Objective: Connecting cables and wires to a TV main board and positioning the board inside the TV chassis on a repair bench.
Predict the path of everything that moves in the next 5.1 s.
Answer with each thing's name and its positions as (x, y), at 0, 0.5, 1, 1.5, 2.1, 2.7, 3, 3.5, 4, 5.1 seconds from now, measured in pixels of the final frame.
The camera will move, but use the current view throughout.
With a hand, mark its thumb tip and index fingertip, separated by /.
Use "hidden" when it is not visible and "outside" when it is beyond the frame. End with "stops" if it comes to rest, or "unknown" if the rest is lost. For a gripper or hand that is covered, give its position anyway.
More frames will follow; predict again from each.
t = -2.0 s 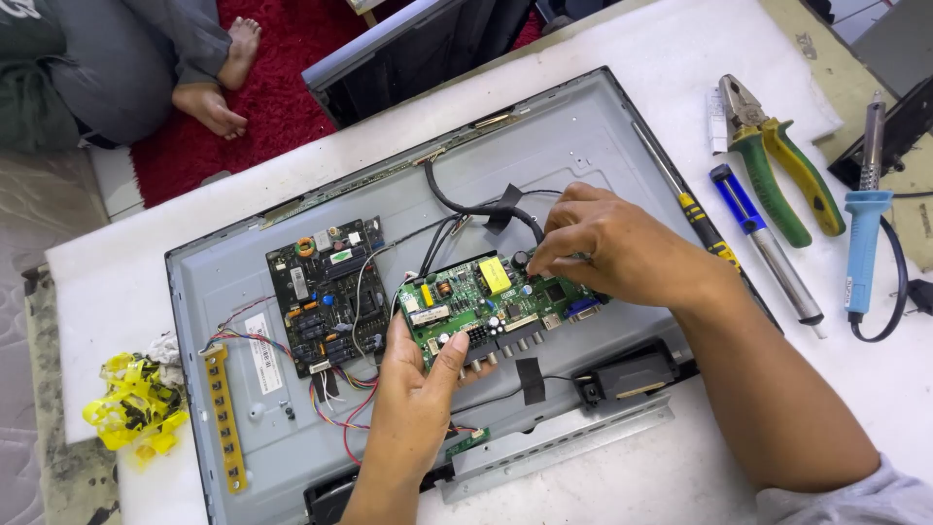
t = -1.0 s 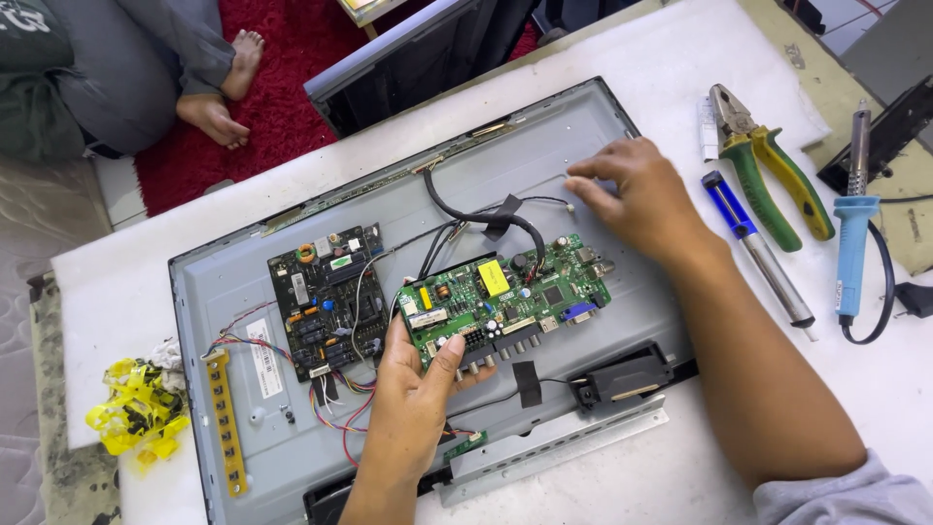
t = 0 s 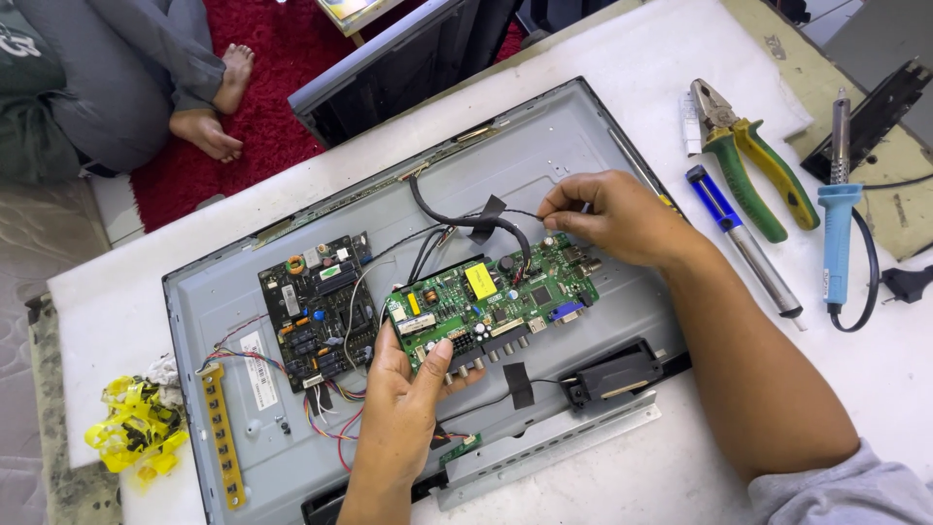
right hand: (551, 222)/(541, 226) (548, 230)/(539, 226) (551, 231)/(537, 228) (563, 235)/(548, 236) (567, 231)/(554, 233) (570, 235)/(552, 236) (567, 237)/(548, 235) (566, 227)/(552, 231) (564, 229)/(550, 233) (565, 239)/(552, 236)

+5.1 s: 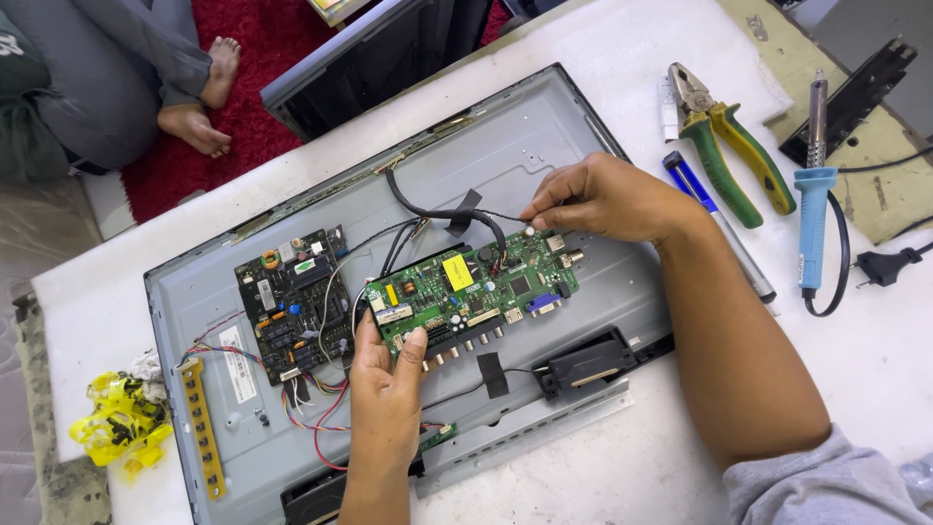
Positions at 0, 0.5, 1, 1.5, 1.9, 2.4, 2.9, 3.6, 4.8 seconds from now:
thin black wire with small plug: (440, 214) (442, 213) (442, 216) (440, 215) (439, 216) (437, 215) (436, 215) (435, 214) (384, 234)
left hand: (418, 330)/(398, 291) (418, 330)/(398, 290) (418, 330)/(399, 291) (419, 332)/(375, 302) (420, 331)/(380, 298) (418, 330)/(388, 292) (417, 329)/(389, 290) (417, 330)/(388, 292) (423, 329)/(397, 289)
right hand: (536, 228)/(524, 224) (534, 220)/(525, 223) (542, 241)/(529, 226) (537, 236)/(533, 221) (541, 236)/(536, 226) (546, 260)/(534, 225) (542, 233)/(539, 226) (544, 232)/(532, 228) (500, 320)/(466, 229)

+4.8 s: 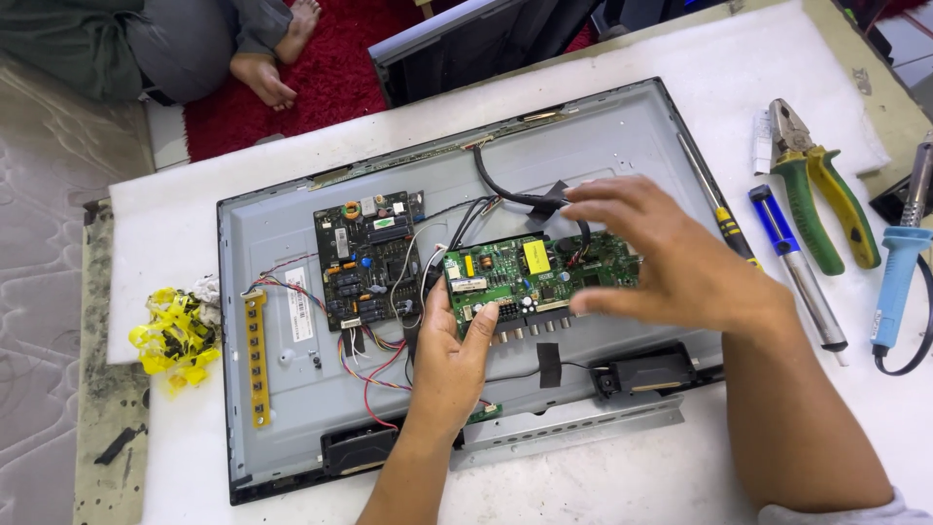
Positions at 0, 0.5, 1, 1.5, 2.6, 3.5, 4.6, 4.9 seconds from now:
black power cord with grommet: (464, 226) (464, 226) (465, 227) (452, 239) (490, 260) (488, 285) (487, 260) (487, 260)
red and white wires with white plug: (429, 267) (429, 267) (429, 267) (429, 267) (429, 267) (443, 285) (456, 316) (454, 318)
left hand: (492, 305)/(467, 264) (499, 308)/(472, 260) (516, 343)/(458, 278) (534, 345)/(453, 265) (504, 342)/(471, 296) (432, 313)/(420, 264) (455, 318)/(459, 316) (456, 315)/(459, 310)
right hand: (574, 311)/(557, 215) (560, 322)/(533, 233) (494, 194)/(484, 188) (501, 230)/(485, 208) (542, 275)/(524, 251) (552, 286)/(529, 279) (550, 256)/(531, 236) (548, 258)/(530, 237)

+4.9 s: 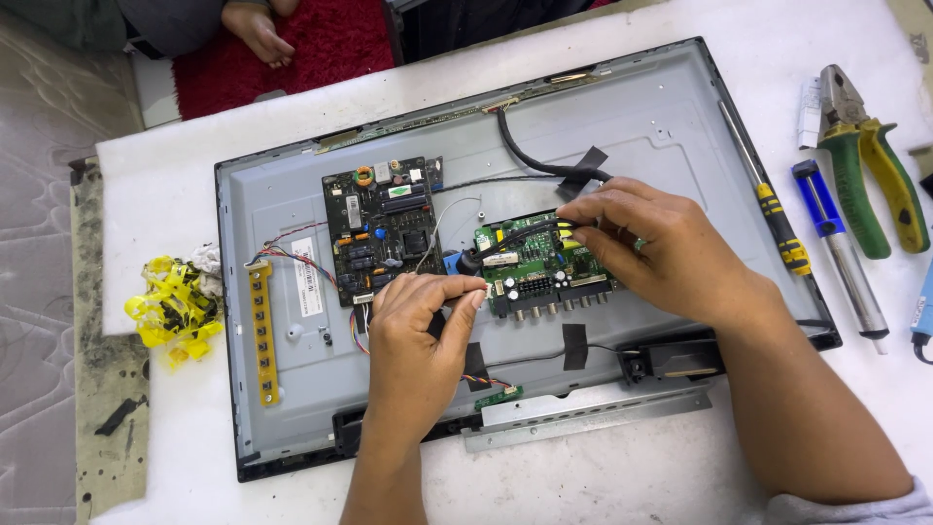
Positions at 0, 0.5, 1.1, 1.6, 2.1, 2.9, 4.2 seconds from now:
black power cord with grommet: (516, 236) (515, 235) (516, 235) (517, 235) (516, 236) (524, 265) (529, 260)
red and white wires with white plug: (475, 298) (488, 292) (489, 290) (489, 290) (490, 291) hidden (502, 287)
left hand: (479, 296)/(483, 290) (492, 294)/(497, 289) (495, 290)/(497, 289) (494, 292)/(494, 295) (495, 294)/(496, 296) (496, 290)/(497, 291) (499, 296)/(504, 283)
right hand: (581, 236)/(563, 212) (579, 235)/(562, 215) (582, 235)/(562, 214) (581, 234)/(563, 213) (582, 240)/(562, 215) (598, 278)/(583, 263) (596, 265)/(579, 252)

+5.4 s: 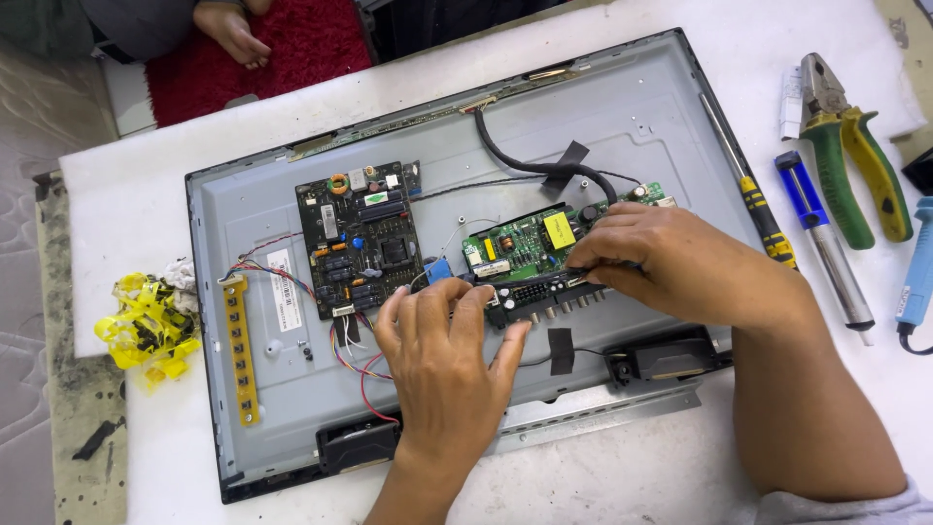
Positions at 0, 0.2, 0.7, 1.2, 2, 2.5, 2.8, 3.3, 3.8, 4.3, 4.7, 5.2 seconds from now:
black power cord with grommet: (525, 281) (525, 283) (527, 281) (530, 286) (504, 261) (501, 269) (504, 267) (503, 276) (509, 278) (521, 264) stops
red and white wires with white plug: (485, 298) (462, 306) hidden hidden (481, 296) (485, 293) (485, 289) (481, 287) (465, 287) stops
left hand: (526, 320)/(488, 293) (534, 324)/(495, 281) (533, 325)/(500, 272) (533, 324)/(499, 275) (479, 304)/(479, 287) (480, 294)/(480, 288) (482, 291)/(482, 288) (482, 294)/(482, 288) (469, 290)/(461, 274) (582, 343)/(573, 308) (561, 334)/(546, 284) (559, 334)/(545, 283)
right hand: (590, 277)/(570, 264) (589, 278)/(570, 267) (586, 280)/(570, 267) (581, 278)/(570, 269) (564, 244)/(563, 224) (545, 257)/(548, 242) (544, 255)/(550, 243) (531, 316)/(538, 265) (533, 319)/(538, 267) (610, 181)/(602, 173) (599, 221)/(616, 203) (590, 214)/(620, 216)

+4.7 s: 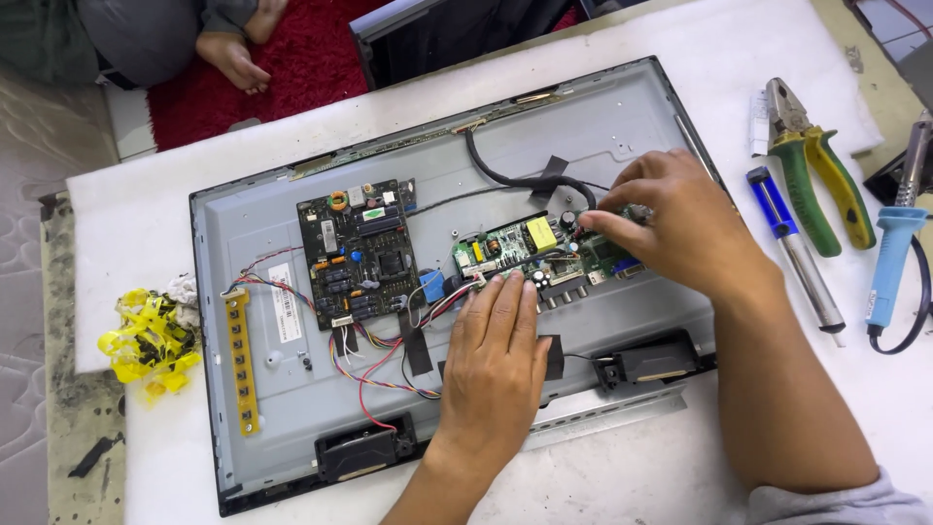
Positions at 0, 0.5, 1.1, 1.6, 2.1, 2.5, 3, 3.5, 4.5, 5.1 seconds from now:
green TV main board: (554, 255) (552, 256) (552, 255) (551, 256) (554, 255) (554, 255) (555, 254) (564, 258) (564, 251) (577, 191)
thick black sleeved cable: (523, 182) (523, 179) (523, 181) (538, 160) (549, 165) (548, 165) (545, 163) (543, 170) (536, 175) (536, 175)
left hand: (549, 336)/(533, 288) (547, 337)/(532, 287) (546, 336)/(532, 286) (547, 338)/(531, 290) (518, 304)/(439, 246) (586, 346)/(549, 279) (604, 366)/(580, 290) (603, 364)/(584, 293) (545, 315)/(497, 254) (522, 309)/(456, 248)
right hand: (582, 229)/(598, 213) (574, 223)/(602, 225) (574, 217)/(602, 222) (597, 188)/(622, 196) (630, 159)/(628, 142) (596, 191)/(609, 182) (587, 188)/(612, 180) (592, 152)/(614, 172) (638, 289)/(626, 173) (657, 184)/(657, 184)

